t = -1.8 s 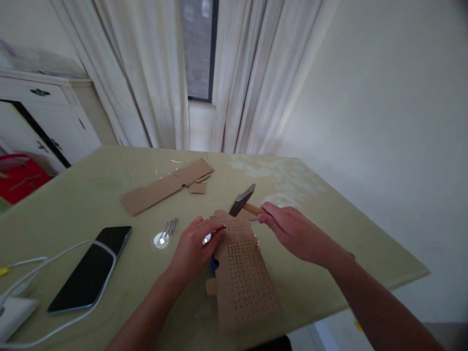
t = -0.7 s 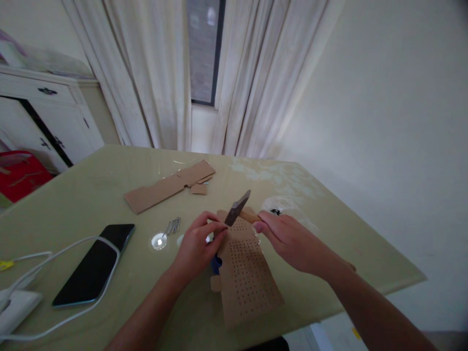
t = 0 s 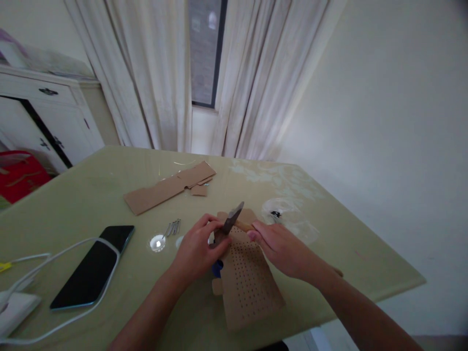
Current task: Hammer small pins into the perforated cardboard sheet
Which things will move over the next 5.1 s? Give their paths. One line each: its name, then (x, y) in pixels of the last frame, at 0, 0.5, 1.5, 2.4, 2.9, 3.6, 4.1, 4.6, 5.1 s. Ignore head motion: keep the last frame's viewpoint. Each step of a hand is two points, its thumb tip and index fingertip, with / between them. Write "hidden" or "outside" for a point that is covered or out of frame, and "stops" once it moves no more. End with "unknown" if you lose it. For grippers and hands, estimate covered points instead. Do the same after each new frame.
hammer with wooden handle: (243, 226) (247, 221) (255, 177) (256, 180) (258, 188) (253, 196) (252, 200) (251, 204) (248, 208)
small metal pin: hidden hidden (164, 229) (218, 219) (223, 230) stops
left hand: (227, 237)/(227, 230) (230, 239)/(227, 228) (162, 225)/(158, 236) (214, 214)/(211, 216) (218, 227)/(218, 229) (222, 229)/(221, 231) (222, 229)/(224, 230) (223, 229)/(224, 232) (224, 230)/(226, 233)
right hand: (250, 231)/(257, 241) (251, 231)/(255, 241) (258, 181)/(264, 195) (260, 184)/(266, 198) (264, 191)/(270, 204) (260, 200)/(268, 210) (258, 203)/(266, 214) (258, 206)/(265, 217) (256, 211)/(263, 220)

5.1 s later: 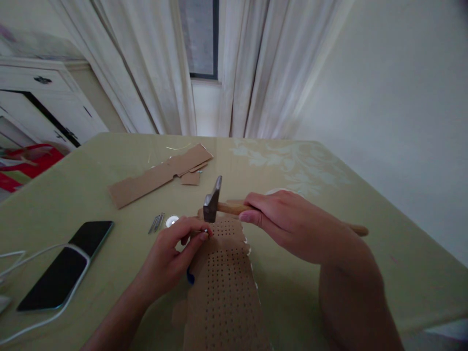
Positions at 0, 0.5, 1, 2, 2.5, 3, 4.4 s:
hammer with wooden handle: (232, 208) (231, 206) (228, 221) (226, 215) (225, 225) (222, 225) (237, 213)
left hand: (204, 232)/(210, 234) (205, 233)/(209, 236) (204, 233)/(209, 236) (204, 233)/(208, 236) (210, 245)/(209, 239) (213, 248)/(213, 233) (153, 224)/(148, 230)
right hand: (239, 215)/(253, 224) (236, 216)/(251, 225) (234, 224)/(245, 229) (233, 224)/(240, 227) (233, 229)/(245, 234) (231, 228)/(245, 235) (247, 218)/(255, 223)

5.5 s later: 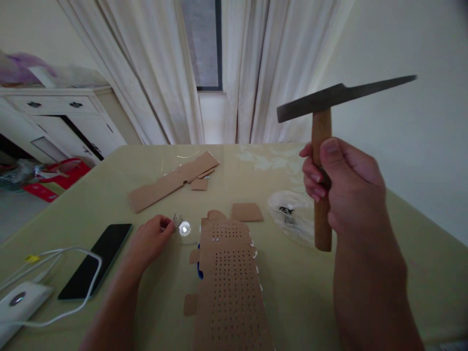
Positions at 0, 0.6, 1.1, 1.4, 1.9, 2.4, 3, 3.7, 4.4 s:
hammer with wooden handle: (322, 132) (345, 121) (345, 124) (340, 125) (317, 129) (310, 138) (261, 170) (258, 170) (250, 185)
small metal pin: (176, 227) (185, 260) (184, 250) (174, 214) (179, 218) (203, 219) (208, 220) (205, 225) (217, 233)
left hand: (174, 222)/(170, 228) (178, 261)/(183, 264) (174, 251)/(177, 258) (172, 218)/(173, 222) (177, 220)/(176, 223) (199, 220)/(196, 217) (207, 222)/(208, 227) (208, 222)/(206, 230) (214, 233)/(219, 236)
right hand: (321, 135)/(306, 158) (347, 128)/(320, 156) (344, 132)/(322, 159) (340, 134)/(317, 160) (329, 135)/(299, 161) (305, 146)/(298, 173) (258, 177)/(276, 200) (254, 178)/(274, 200) (248, 194)/(273, 209)

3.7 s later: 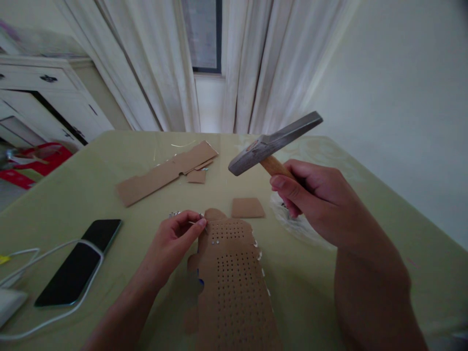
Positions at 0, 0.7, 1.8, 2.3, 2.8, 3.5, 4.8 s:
hammer with wooden handle: (272, 166) (261, 183) (245, 213) (240, 221) (237, 222) stops
small metal pin: (205, 222) (220, 232) (223, 236) (223, 240) (221, 242) (224, 243) hidden
left hand: (209, 220)/(206, 228) (215, 232)/(221, 235) (218, 235)/(224, 238) (217, 236)/(222, 240) (215, 238)/(221, 238) (219, 238)/(222, 242) (225, 250)/(229, 229)
right hand: (270, 175)/(288, 200) (260, 193)/(287, 211) (246, 223)/(266, 230) (244, 227)/(261, 233) (243, 233)/(254, 235) (244, 230)/(257, 234) (242, 232)/(252, 233)

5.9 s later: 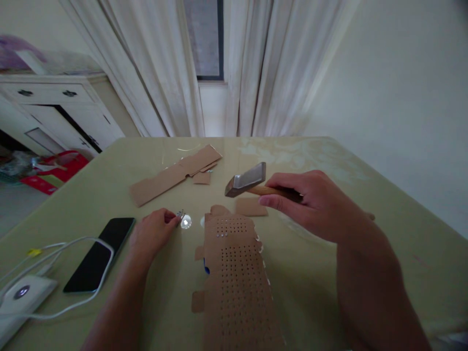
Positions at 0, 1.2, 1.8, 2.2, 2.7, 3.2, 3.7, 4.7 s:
hammer with wooden handle: (260, 190) (352, 193) (346, 188) (343, 189) (339, 188) (334, 189) (330, 191) (327, 193)
small metal pin: (179, 216) (221, 223) (227, 230) stops
left hand: (177, 217)/(173, 221) (217, 224)/(222, 223) (223, 231)/(228, 232) stops
right hand: (259, 198)/(276, 205) (340, 194)/(324, 205) (336, 191)/(321, 205) (333, 194)/(318, 206) (331, 192)/(316, 206) (328, 194)/(314, 206) (323, 196)/(309, 208) (320, 197)/(307, 210)

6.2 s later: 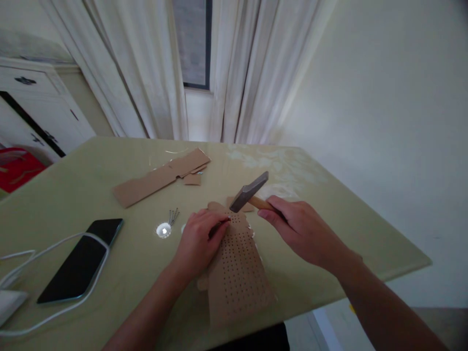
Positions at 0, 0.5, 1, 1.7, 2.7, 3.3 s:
hammer with wooden handle: (257, 202) (252, 207) (253, 204) (251, 207) (258, 203) (243, 221)
left hand: (226, 221)/(231, 221) (226, 222)/(231, 222) (227, 222)/(232, 222) (227, 223)/(231, 222) (228, 224)/(231, 219) (232, 231)/(230, 215)
right hand: (258, 211)/(270, 222) (255, 214)/(267, 222) (254, 212)/(265, 219) (254, 214)/(265, 223) (255, 214)/(266, 223) (250, 222)/(258, 230)

